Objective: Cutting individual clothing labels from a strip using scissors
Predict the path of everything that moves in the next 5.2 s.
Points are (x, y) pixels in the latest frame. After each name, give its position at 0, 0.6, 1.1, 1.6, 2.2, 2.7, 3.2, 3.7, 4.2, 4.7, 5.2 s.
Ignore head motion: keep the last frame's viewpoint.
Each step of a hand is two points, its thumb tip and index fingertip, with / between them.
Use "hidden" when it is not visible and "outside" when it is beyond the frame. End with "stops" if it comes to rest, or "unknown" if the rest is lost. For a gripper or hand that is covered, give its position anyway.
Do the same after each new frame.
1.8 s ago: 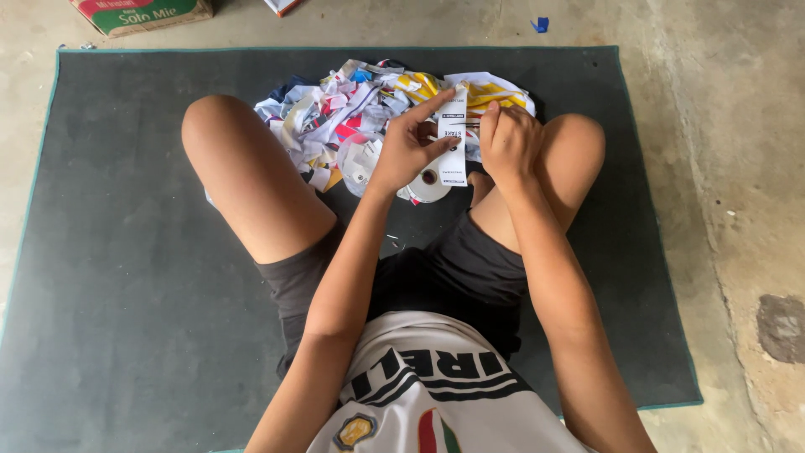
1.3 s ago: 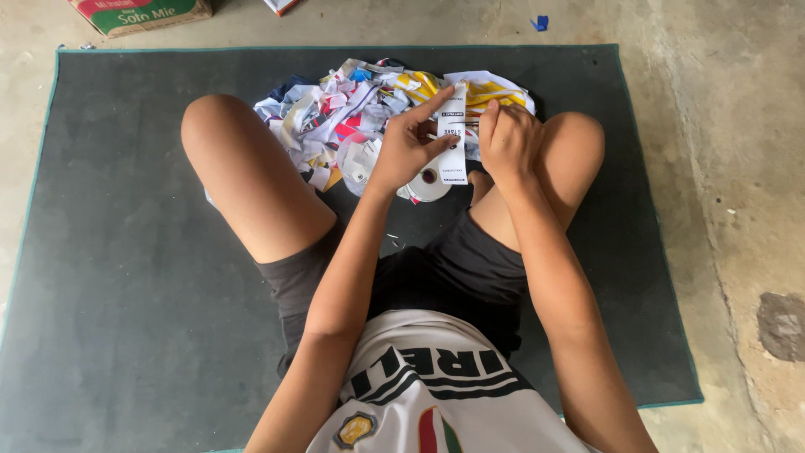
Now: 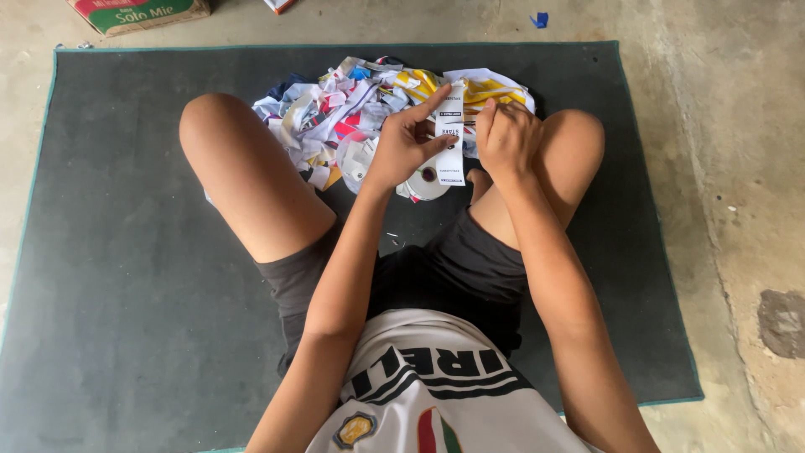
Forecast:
thread snip scissors: (475, 123) (473, 121) (472, 121) (471, 122) (469, 122) (476, 120) (477, 109) (494, 94) (494, 92) (496, 92) (492, 103)
white printed label strip: (449, 131) (451, 130) (453, 130) (453, 130) (453, 106) (444, 102) (451, 114) (469, 105) (470, 103) (472, 105) (468, 115)
single white clothing label: hidden hidden hidden hidden (452, 157) (445, 154) (450, 162) (424, 159) (371, 148) hidden hidden
left hand: (452, 141)/(446, 90) (456, 141)/(451, 88) (458, 139)/(453, 84) (459, 140)/(454, 84) (457, 141)/(452, 89) (455, 140)/(444, 83) (456, 148)/(455, 91) (425, 138)/(415, 96) (379, 152)/(372, 134) (362, 148)/(362, 135) (393, 130)/(385, 114)
right hand: (493, 98)/(493, 127) (493, 99)/(491, 127) (489, 99)/(489, 127) (489, 99)/(489, 128) (488, 99)/(487, 126) (497, 99)/(497, 110) (453, 111)/(466, 118) (475, 102)/(482, 105) (476, 101)/(483, 103) (478, 104)/(485, 108) (474, 112)/(482, 114)

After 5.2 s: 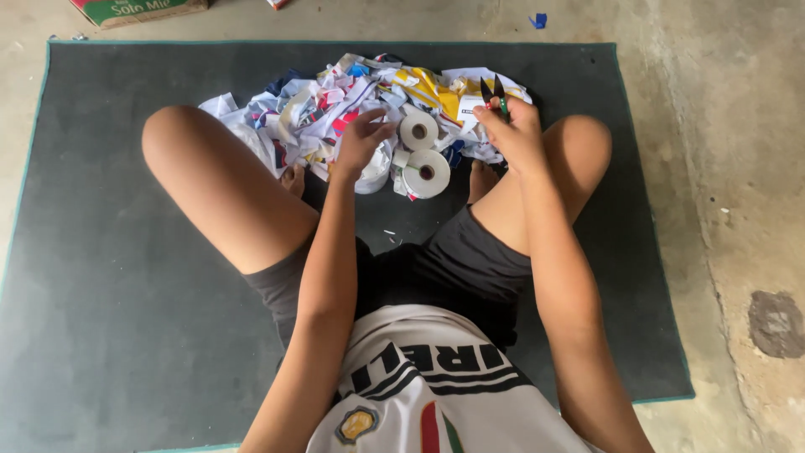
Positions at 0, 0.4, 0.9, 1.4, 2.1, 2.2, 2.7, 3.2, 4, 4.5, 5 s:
thread snip scissors: (496, 99) (487, 119) (471, 144) (493, 99) (460, 118) (457, 118) (443, 134) (461, 117) (454, 117) (449, 118) (445, 119)
white printed label strip: (470, 111) (469, 109) (446, 118) (461, 106) (429, 126) (429, 125) (419, 127) (417, 125) (420, 133) (422, 138) (425, 138)
left hand: (394, 124)/(387, 109) (447, 115)/(440, 77) (466, 58)/(445, 3) (407, 63)/(387, 55) (415, 110)/(421, 121) (414, 113)/(422, 111) (420, 128)/(408, 78) (423, 141)/(416, 88) (425, 135)/(424, 96) (428, 136)/(429, 95) (432, 143)/(435, 103)
right hand: (477, 108)/(484, 111) (468, 130)/(482, 129) (448, 158)/(461, 156) (468, 107)/(484, 120) (432, 128)/(447, 133) (433, 129)/(448, 135) (427, 151)/(441, 151) (478, 91)/(460, 127) (458, 107)/(468, 124) (448, 104)/(455, 132) (446, 116)/(446, 134)

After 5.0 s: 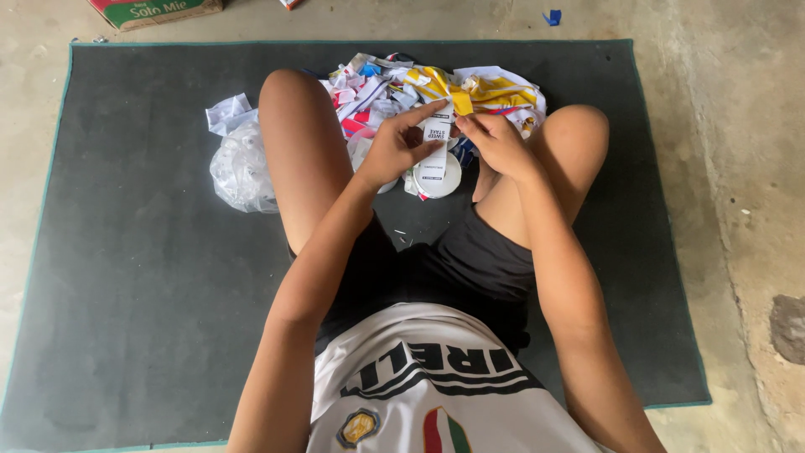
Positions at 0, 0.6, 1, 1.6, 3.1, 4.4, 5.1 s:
thread snip scissors: (455, 120) (454, 120) (455, 120) (453, 121) (450, 121) (456, 118) (479, 111)
white printed label strip: (435, 138) (435, 138) (436, 139) (435, 139) (437, 137) (444, 110) (449, 113)
right hand: (456, 116)/(456, 134) (456, 119)/(459, 139) (453, 117)/(454, 137) (453, 119)/(454, 137) (453, 121)/(459, 139) (458, 108)/(460, 134) (464, 124)/(457, 116)

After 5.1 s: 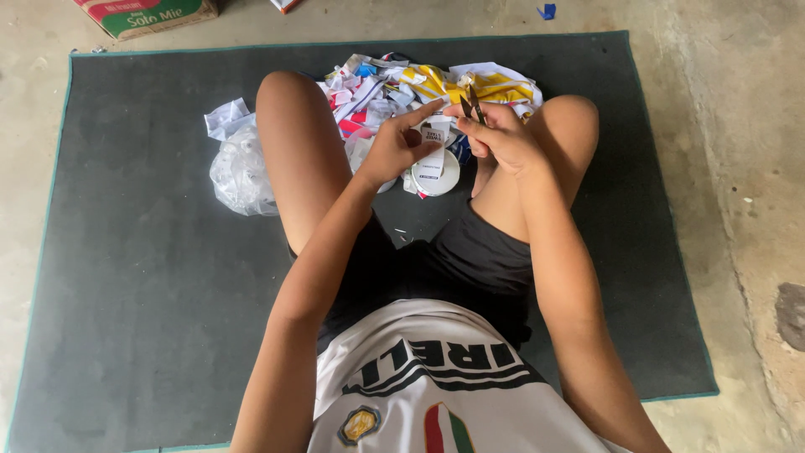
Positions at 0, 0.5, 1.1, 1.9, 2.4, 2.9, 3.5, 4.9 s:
thread snip scissors: (473, 107) (498, 94) (512, 92) (500, 89) (476, 101) (472, 112) (471, 122) (466, 118)
white printed label strip: (443, 109) (463, 100) (476, 99) (471, 101) (441, 122) (441, 118) (428, 120) (429, 124)
single white clothing label: (433, 148) (420, 145) (413, 145) (372, 150) hidden hidden hidden hidden
left hand: (438, 147)/(441, 106) (420, 135)/(422, 115) (426, 127)/(413, 126) (379, 155)/(357, 137) (410, 116)/(418, 94) (428, 118)/(441, 94) (414, 104)/(421, 82) (436, 131)/(428, 90)
right hand: (458, 120)/(451, 112) (485, 93)/(469, 83) (499, 85)/(481, 81) (483, 93)/(472, 85) (463, 109)/(446, 105) (460, 127)/(440, 130) (460, 134)/(444, 132) (467, 109)/(464, 116)

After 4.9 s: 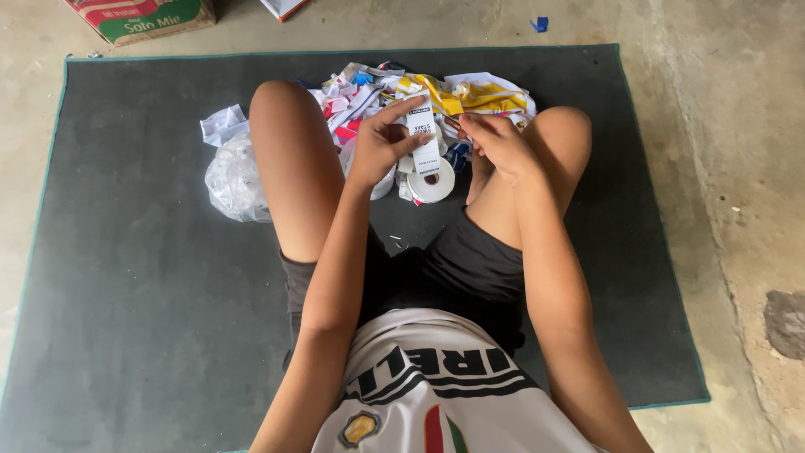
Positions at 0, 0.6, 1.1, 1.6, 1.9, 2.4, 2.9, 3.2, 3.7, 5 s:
thread snip scissors: (459, 127) (449, 132) stops
white printed label strip: (423, 133) (430, 144) (431, 147) (430, 147) (430, 147) (431, 147) (431, 148) (432, 148) stops
left hand: (429, 140)/(421, 100) (438, 156)/(440, 115) (438, 158)/(442, 119) (438, 159)/(442, 119) (439, 161)/(443, 121) (437, 161)/(443, 120) (439, 160)/(445, 120) stops
right hand: (459, 118)/(457, 125) (448, 133)/(448, 135) (448, 136)/(449, 140) (445, 138)/(451, 148) (442, 139)/(450, 150) (446, 140)/(452, 149) (443, 141)/(447, 149) (441, 142)/(445, 148) stops

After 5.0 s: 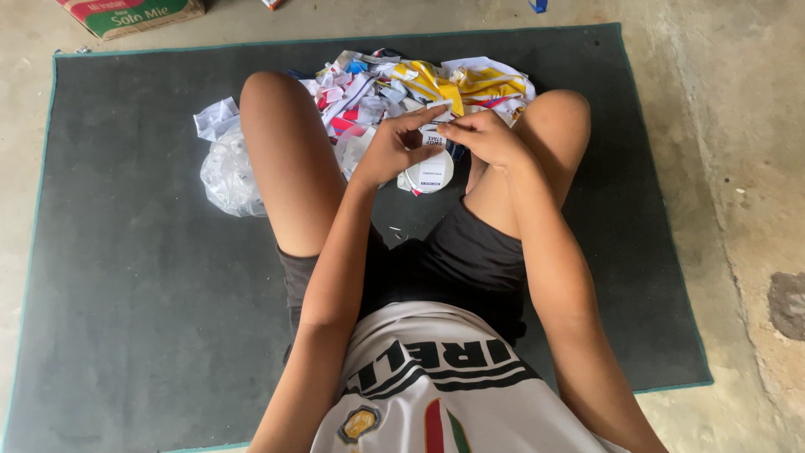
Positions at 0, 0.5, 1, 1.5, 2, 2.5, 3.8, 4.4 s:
thread snip scissors: (440, 123) (442, 124) (461, 117) (478, 109) (497, 91) (494, 88) (470, 108) (456, 130)
white printed label strip: (434, 135) (441, 114) (424, 104) (432, 109) (453, 103) (451, 98) (425, 119) (410, 129)
single white clothing label: hidden (433, 162) (425, 147) (430, 150) (382, 140) (364, 142) hidden hidden
left hand: (440, 152)/(445, 109) (441, 154)/(446, 111) (430, 139)/(426, 91) (437, 143)/(432, 87) (386, 130)/(378, 118) (352, 134)/(346, 149) (408, 112)/(423, 102) (410, 118)/(402, 90)
right hand: (435, 130)/(438, 132) (439, 132)/(446, 138) (461, 96)/(458, 113) (454, 118)/(443, 107) (474, 96)/(466, 88) (471, 92)/(464, 93) (446, 120)/(437, 115) (431, 148)/(428, 151)

